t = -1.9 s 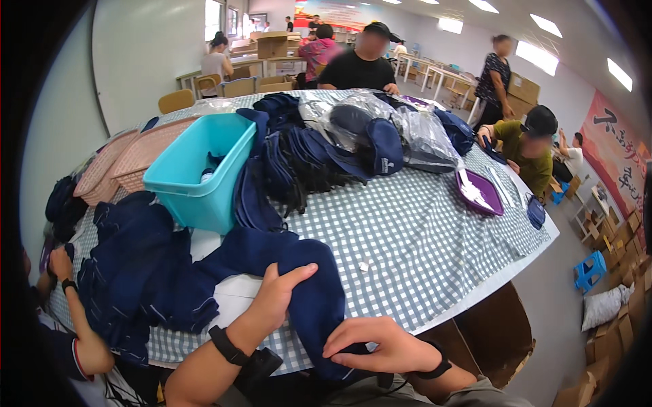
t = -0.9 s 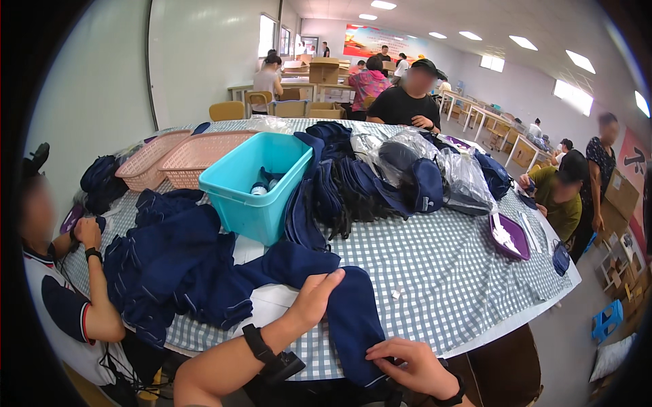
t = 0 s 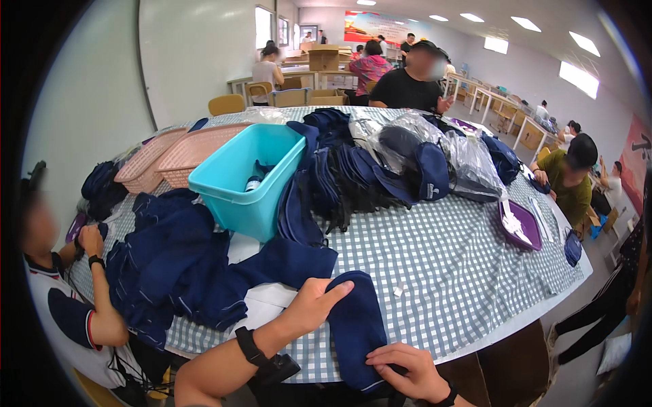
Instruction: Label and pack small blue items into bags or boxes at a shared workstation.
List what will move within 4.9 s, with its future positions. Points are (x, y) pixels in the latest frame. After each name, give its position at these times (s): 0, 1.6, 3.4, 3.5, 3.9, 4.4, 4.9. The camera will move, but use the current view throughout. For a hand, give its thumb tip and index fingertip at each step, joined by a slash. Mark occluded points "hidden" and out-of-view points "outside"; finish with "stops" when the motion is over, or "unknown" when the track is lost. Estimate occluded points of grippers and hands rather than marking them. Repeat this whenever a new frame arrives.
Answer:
left hand: (351, 284)/(350, 304) (344, 282)/(354, 287) (338, 278)/(349, 289) (338, 278)/(349, 289) (339, 278)/(349, 289) (342, 281)/(350, 292) (348, 287)/(355, 287)

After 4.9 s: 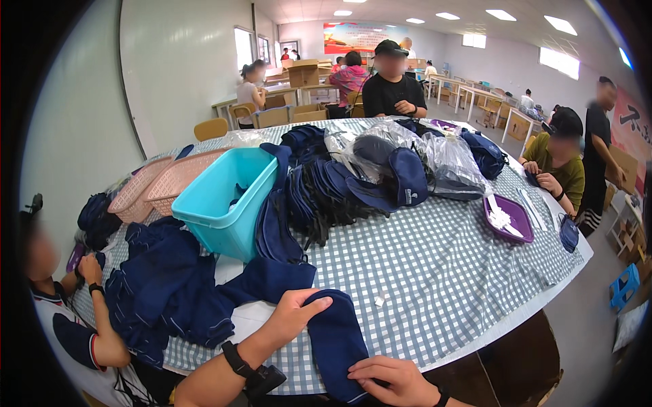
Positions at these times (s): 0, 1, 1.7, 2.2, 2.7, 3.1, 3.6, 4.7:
navy blue grip sock: (336, 343) (334, 330) outside (390, 406) (386, 406) (387, 399) (375, 392) (358, 374)
left hand: (329, 300)/(337, 300) (313, 280)/(324, 290) outside/(379, 393) (375, 393)/(385, 385) (376, 391)/(394, 389) outside/(377, 400) (396, 395)/(376, 364) (320, 392)/(329, 364)
right hand: (363, 382)/(355, 377) (364, 374)/(357, 363) outside/(371, 399) (408, 391)/(390, 379) outside/(382, 400) (388, 383)/(388, 376) (374, 383)/(373, 369) (419, 330)/(416, 326)

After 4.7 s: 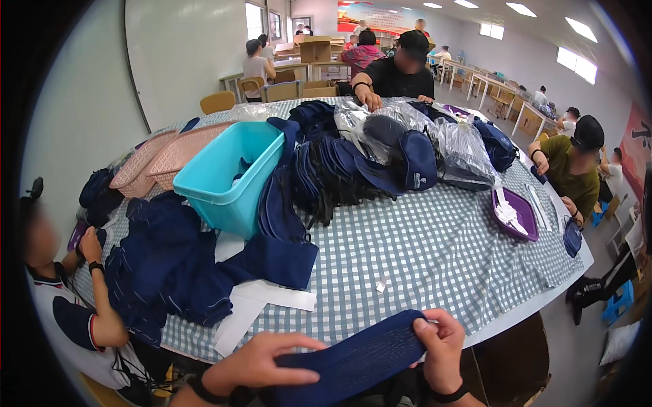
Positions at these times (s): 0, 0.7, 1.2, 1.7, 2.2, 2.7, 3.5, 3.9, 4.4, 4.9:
navy blue grip sock: (354, 362) (386, 329) (384, 331) (384, 327) (383, 328) (381, 330) (378, 333) stops
left hand: (316, 379)/(326, 351) (349, 344)/(365, 325) (341, 337)/(361, 321) (344, 327)/(353, 304) (339, 327)/(339, 316) (332, 336)/(338, 322) (319, 340)/(331, 323) (320, 333)/(333, 320) (315, 340)/(335, 321) (314, 336)/(325, 323)
right hand: (419, 321)/(416, 317) (437, 312)/(439, 301) (439, 313)/(441, 301) (437, 314)/(440, 301) (435, 314)/(439, 302) (434, 313)/(438, 302) (430, 315)/(435, 303) stops

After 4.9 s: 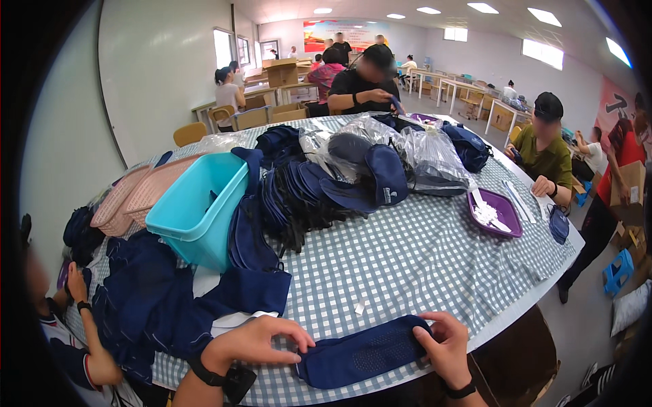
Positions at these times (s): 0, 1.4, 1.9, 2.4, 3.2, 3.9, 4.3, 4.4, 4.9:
left hand: (298, 363)/(308, 349) (296, 321)/(291, 318) (297, 324)/(289, 322) (293, 315)/(287, 313) (298, 327)/(290, 323) (301, 341)/(295, 338) stops

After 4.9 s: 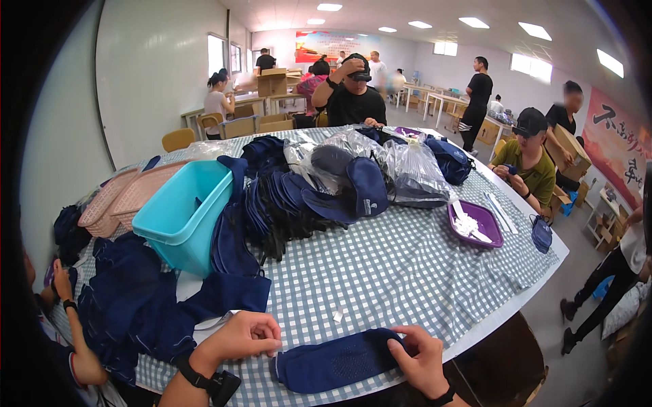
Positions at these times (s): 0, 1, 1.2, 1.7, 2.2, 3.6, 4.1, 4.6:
navy blue grip sock: (338, 362) (341, 359) (343, 360) (340, 361) (337, 362) (378, 342) (378, 340) (368, 344)
left hand: (280, 346)/(278, 342) (286, 342)/(281, 337) (286, 343)/(281, 338) (285, 335)/(278, 331) (278, 333)/(271, 330) unknown
right hand: (390, 343)/(396, 331) (396, 336)/(398, 328) (396, 337)/(398, 328) (394, 341)/(397, 332) (394, 344)/(395, 333) (379, 345)/(381, 335) stops

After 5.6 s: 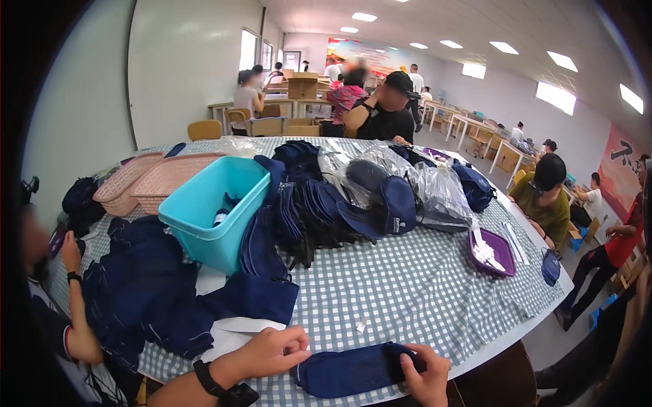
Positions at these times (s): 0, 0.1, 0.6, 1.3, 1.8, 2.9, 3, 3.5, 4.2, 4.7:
left hand: (306, 355)/(300, 349) (307, 353)/(302, 348) (309, 354)/(302, 349) (306, 349)/(300, 344) (306, 351)/(300, 346) (289, 320)/(280, 320) (285, 316)/(276, 316) (301, 340)/(293, 338) (296, 333)/(288, 330) (289, 327)/(284, 324)

